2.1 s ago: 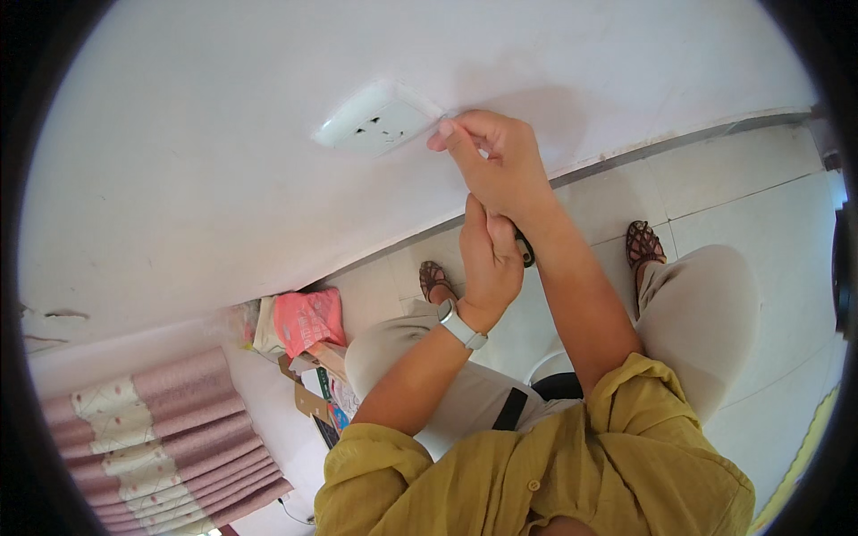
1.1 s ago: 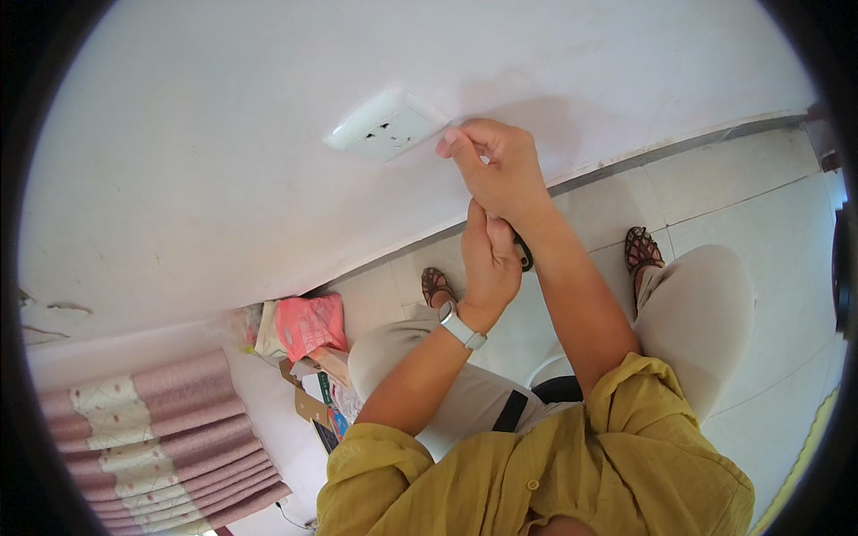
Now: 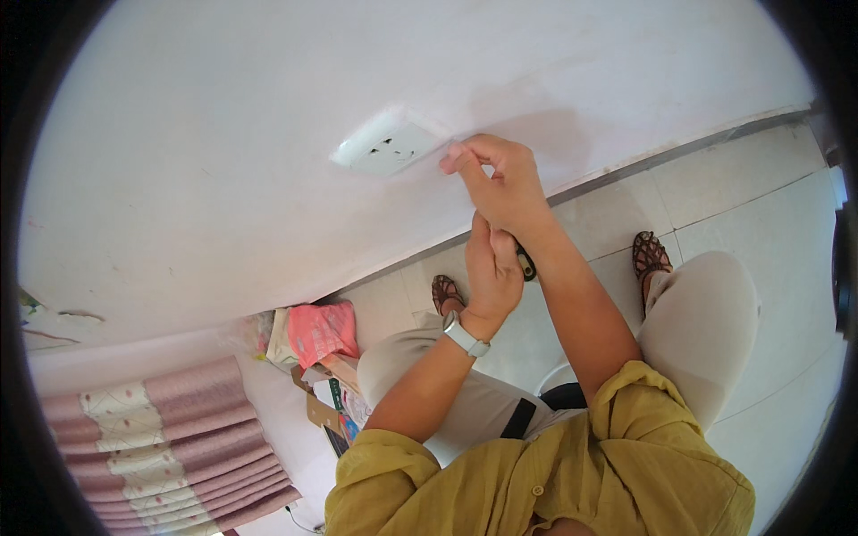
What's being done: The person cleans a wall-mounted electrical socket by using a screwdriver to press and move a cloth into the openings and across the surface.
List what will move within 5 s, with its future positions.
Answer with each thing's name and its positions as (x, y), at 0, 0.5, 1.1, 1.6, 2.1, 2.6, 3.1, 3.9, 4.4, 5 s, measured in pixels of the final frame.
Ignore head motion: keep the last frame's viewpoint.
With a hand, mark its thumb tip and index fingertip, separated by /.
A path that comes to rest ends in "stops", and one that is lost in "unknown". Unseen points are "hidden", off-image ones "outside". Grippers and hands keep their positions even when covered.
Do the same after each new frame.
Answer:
green and yellow screwdriver: (511, 237) (508, 234) (499, 242) (479, 219) (462, 232) (464, 230) (457, 234) (455, 234) (452, 236) (469, 234)
grey cloth: hidden hidden hidden (474, 234) (451, 257) (452, 256) (445, 261) (445, 261) (443, 261) (463, 250)
left hand: (499, 221)/(510, 206) (501, 219)/(503, 198) (482, 225)/(501, 214) (483, 224)/(495, 226) (468, 240)/(474, 253) (473, 240)/(472, 250) (464, 242)/(462, 254) (463, 240)/(464, 248) (461, 243)/(464, 250) (476, 238)/(478, 231)
right hand: (452, 150)/(449, 164) (454, 146)/(454, 163) (439, 157)/(443, 168) (448, 146)/(441, 172) (444, 154)/(432, 179) (453, 144)/(438, 171) (442, 155)/(428, 179) (435, 153)/(423, 182) (429, 160)/(419, 185) (438, 150)/(442, 173)

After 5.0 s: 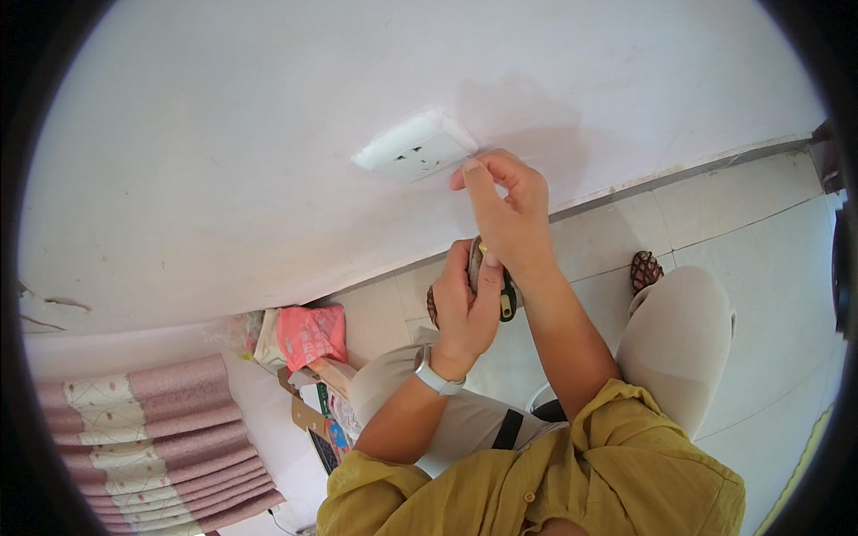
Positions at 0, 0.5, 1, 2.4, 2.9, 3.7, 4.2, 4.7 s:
green and yellow screwdriver: (484, 249) (503, 250) (498, 237) (502, 217) (520, 202) (521, 217) (530, 200) (516, 208)
grey cloth: (475, 264) (486, 244) (487, 246) (496, 241) (513, 233) (520, 242) (525, 230) (514, 235)
left hand: (490, 253)/(489, 246) (493, 238)/(510, 235) (496, 235)/(508, 240) (509, 223)/(517, 224) (529, 217)/(533, 216) (533, 229)/(528, 222) (541, 215)/(534, 209) (526, 222)/(525, 216)
right hand: (461, 163)/(461, 186) (475, 150)/(477, 170) (463, 152)/(463, 175) (471, 126)/(470, 163) (473, 109)/(473, 155) (479, 128)/(477, 164) (482, 102)/(480, 148) (468, 114)/(468, 153)

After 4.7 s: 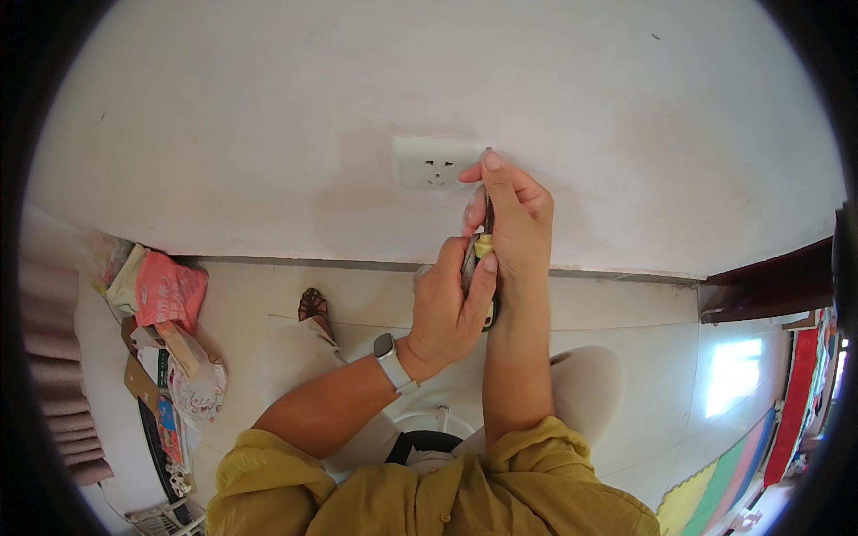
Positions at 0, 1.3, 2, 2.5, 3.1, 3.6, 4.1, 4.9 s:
green and yellow screwdriver: (484, 244) (443, 260) (439, 268) (451, 263) (451, 260) (451, 261) (459, 259) (440, 267)
grey cloth: (468, 265) (432, 274) (430, 277) (434, 279) (434, 276) (436, 279) (443, 275) (429, 280)
left hand: (487, 258)/(480, 253) (448, 267)/(451, 270) (447, 274)/(447, 273) (454, 274)/(451, 268) (457, 273)/(450, 265) (458, 273)/(454, 269) (467, 271)/(459, 266) (451, 273)/(444, 270)
right hand: (493, 155)/(467, 183) (452, 185)/(436, 205) (442, 192)/(427, 211) (458, 186)/(438, 210) (461, 184)/(440, 208) (459, 183)/(437, 209) (466, 182)/(442, 200) (438, 196)/(421, 213)

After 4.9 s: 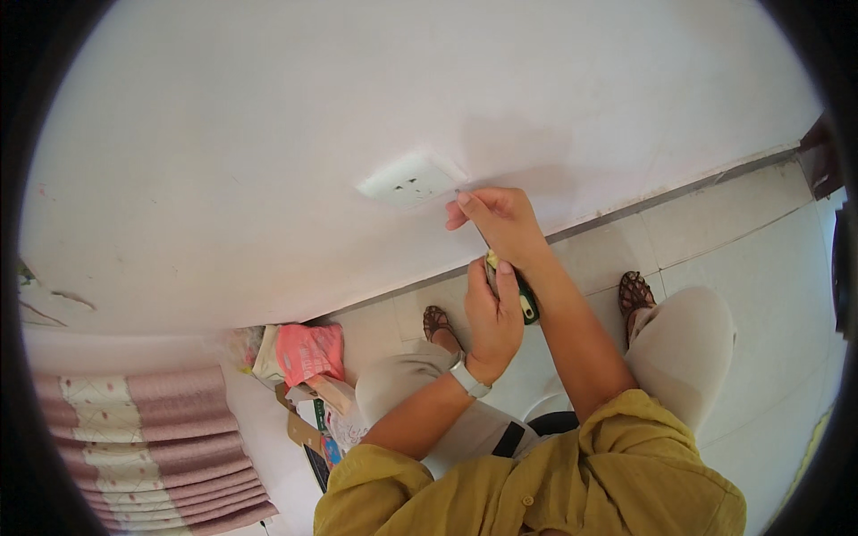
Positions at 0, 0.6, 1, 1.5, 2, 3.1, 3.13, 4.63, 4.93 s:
green and yellow screwdriver: (492, 259) (483, 262) (483, 263) (477, 262) (477, 263) (486, 257) (487, 258) (505, 236) (511, 232)
grey cloth: (488, 275) (479, 282) (479, 284) (470, 286) (471, 284) (480, 276) (480, 277) (504, 256) (510, 252)
left hand: (503, 261)/(503, 258) (493, 269)/(494, 261) (493, 268)/(495, 266) (489, 270)/(488, 266) (489, 268)/(487, 270) (494, 263)/(494, 263) (493, 264)/(494, 264) (513, 239)/(514, 239) (518, 239)/(519, 236)
right hand: (458, 197)/(454, 217) (454, 195)/(442, 215) (456, 199)/(448, 219) (456, 190)/(443, 212) (450, 192)/(439, 216) (466, 188)/(453, 209) (464, 188)/(451, 208) (462, 156)/(465, 188) (472, 153)/(475, 184)

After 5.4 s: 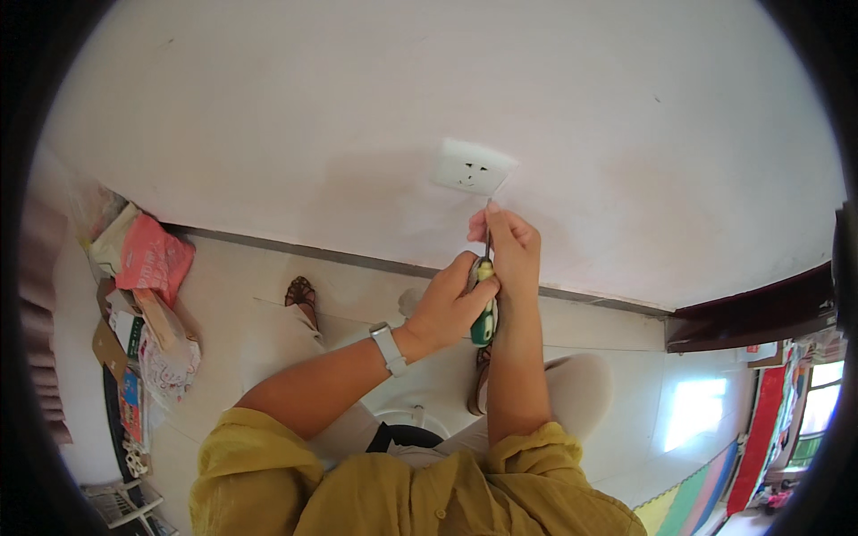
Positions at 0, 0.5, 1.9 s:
green and yellow screwdriver: (485, 269) (444, 277) (453, 271)
grey cloth: (473, 273) (473, 267) (493, 166)
left hand: (492, 275)/(480, 277) (455, 284)/(461, 271) (466, 250)/(472, 221)
right hand: (494, 200)/(473, 218) (478, 282)/(464, 273) (477, 185)/(470, 170)

